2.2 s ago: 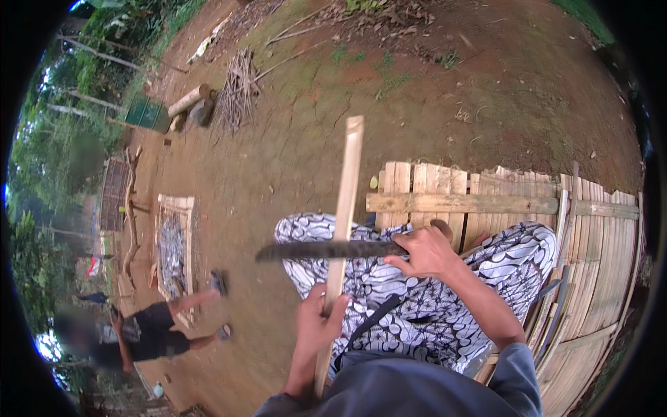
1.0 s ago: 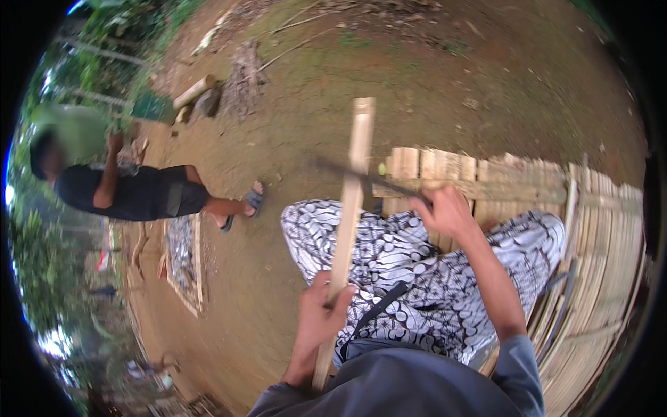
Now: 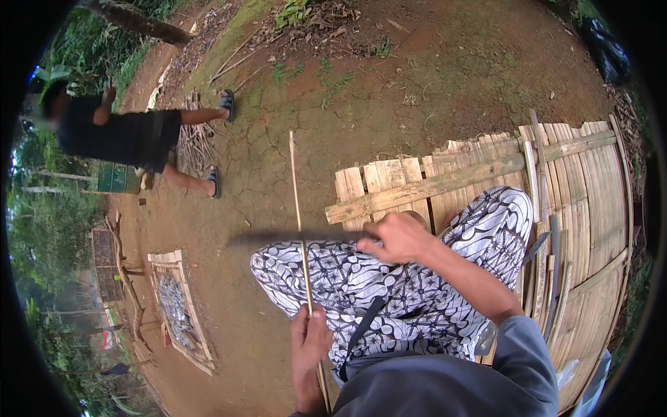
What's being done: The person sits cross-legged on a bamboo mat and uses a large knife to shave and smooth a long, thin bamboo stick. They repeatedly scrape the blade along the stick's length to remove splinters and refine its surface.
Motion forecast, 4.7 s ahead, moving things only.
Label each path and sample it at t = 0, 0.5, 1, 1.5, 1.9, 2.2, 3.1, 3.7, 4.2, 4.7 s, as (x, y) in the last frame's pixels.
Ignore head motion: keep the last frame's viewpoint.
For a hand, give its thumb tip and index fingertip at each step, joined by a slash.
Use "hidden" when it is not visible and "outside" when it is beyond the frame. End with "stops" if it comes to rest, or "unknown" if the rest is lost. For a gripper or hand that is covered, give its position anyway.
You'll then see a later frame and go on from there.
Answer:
large dark-bladed knife with wooden handle: (328, 236) (321, 254) (322, 273) (344, 188) (380, 166) (374, 169) (402, 166) (405, 161) (397, 161) (399, 165)
long thin bamboo strip: (306, 271) (305, 260) (294, 267) (295, 255) (278, 252) (328, 245) (366, 252) (372, 266) (369, 269) (372, 247)
left hand: (314, 308)/(324, 312) (314, 308)/(331, 308) (304, 310)/(320, 305) (313, 309)/(321, 303) (302, 289)/(301, 293) (345, 276)/(337, 279) (372, 316)/(367, 315) (247, 379)/(223, 362) unknown
right hand: (357, 243)/(373, 231) (354, 258)/(369, 238) (352, 265)/(364, 241) (370, 203)/(389, 210) (381, 179)/(386, 211) (370, 202)/(371, 215) (379, 194)/(386, 189) (389, 190)/(395, 189) (383, 191)/(390, 191) (384, 194)/(391, 193)

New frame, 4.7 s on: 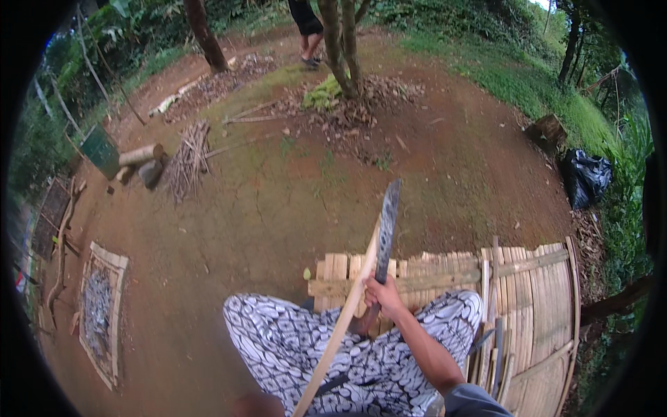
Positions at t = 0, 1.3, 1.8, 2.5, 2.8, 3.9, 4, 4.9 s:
large dark-bladed knife with wooden handle: (382, 261) (301, 327) (303, 307) (307, 300) (318, 268) (305, 338) (328, 273) (318, 294)
long thin bamboo strip: (343, 321) (302, 306) (305, 300) (285, 291) (289, 302) (297, 299) (290, 309) (307, 278)
right hand: (364, 281)/(370, 282) (326, 332)/(330, 315) (330, 317)/(341, 306) (332, 315)/(340, 309) (338, 291)/(345, 292) (329, 334)/(333, 316) (343, 290)/(351, 287) (334, 306)/(346, 306)

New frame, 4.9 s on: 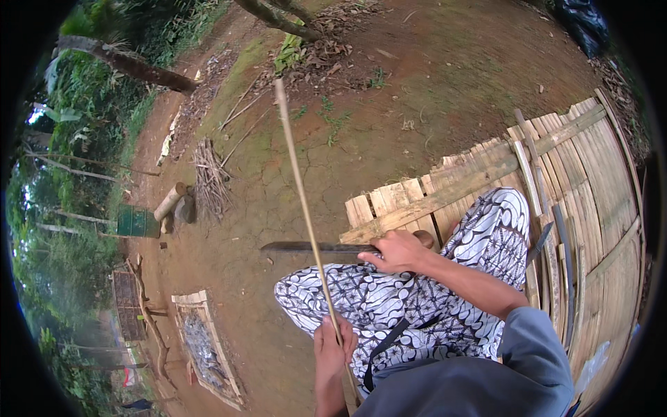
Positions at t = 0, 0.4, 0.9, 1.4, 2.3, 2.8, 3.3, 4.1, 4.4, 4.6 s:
large dark-bladed knife with wooden handle: (346, 249) (344, 249) (342, 307) (345, 278) (370, 207) (374, 202) (378, 199) (378, 196) (366, 232) (342, 289)
long thin bamboo strip: (314, 245) (294, 270) (311, 253) (304, 253) (372, 242) (371, 245) (371, 257) (372, 258) (355, 249) (324, 254)
left hand: (322, 314)/(342, 332) (303, 304)/(321, 318) (317, 298)/(335, 312) (312, 295)/(332, 306) (289, 375)/(254, 341) (324, 367)/(267, 314) (343, 362)/(275, 315) (377, 320)/(373, 317) (345, 304)/(358, 321) (325, 305)/(337, 315)
right hand: (363, 256)/(382, 248) (369, 259)/(373, 251) (371, 298)/(368, 271) (368, 276)/(376, 252) (369, 242)/(383, 244) (369, 238)/(384, 241) (371, 234)/(385, 239) (372, 235)/(383, 240) (359, 247)/(374, 255) (357, 289)/(367, 271)

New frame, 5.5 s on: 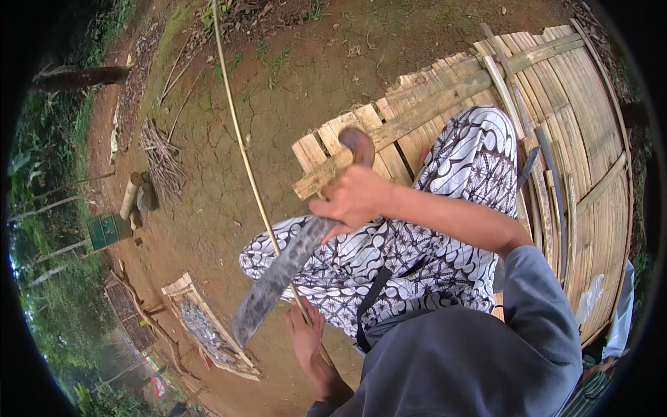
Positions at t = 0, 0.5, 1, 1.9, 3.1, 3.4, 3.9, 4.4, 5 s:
large dark-bladed knife with wooden handle: (304, 244) (285, 171) (300, 57) (348, 21) (267, 164) (288, 212) (282, 207) (280, 184) (280, 170)
long thin bamboo strip: (261, 206) (262, 194) (261, 194) (294, 185) (241, 185) (257, 173) (262, 187) stops
left hand: (285, 301)/(305, 314) (291, 306)/(309, 320) (291, 309)/(309, 325) (298, 327)/(311, 343) (273, 247)/(295, 256) (294, 244)/(307, 252) (306, 247)/(309, 252) stops
right hand: (318, 223)/(329, 193) (311, 148)/(328, 130) (319, 89)/(339, 88) (357, 35)/(376, 55) (303, 179)/(314, 159) (315, 205)/(319, 175) (312, 205)/(320, 179) (311, 194)/(322, 169) (310, 183)/(321, 159)

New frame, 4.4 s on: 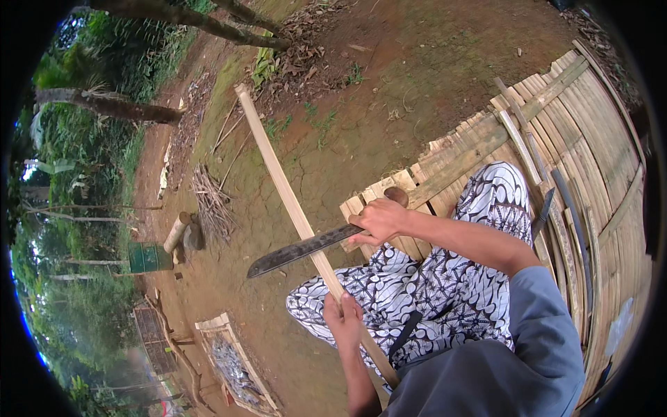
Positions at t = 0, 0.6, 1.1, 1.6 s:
large dark-bladed knife with wooden handle: (328, 239) (329, 228) (339, 237) (349, 193)
long thin bamboo strip: (311, 242) (312, 242) (319, 235) (299, 271)
left hand: (346, 294)/(348, 297) (348, 294)/(351, 299) (354, 294)/(358, 299) (340, 310)/(342, 317)
right hand: (354, 248)/(363, 227) (353, 239)/(363, 219) (359, 234)/(360, 214) (373, 209)/(379, 192)

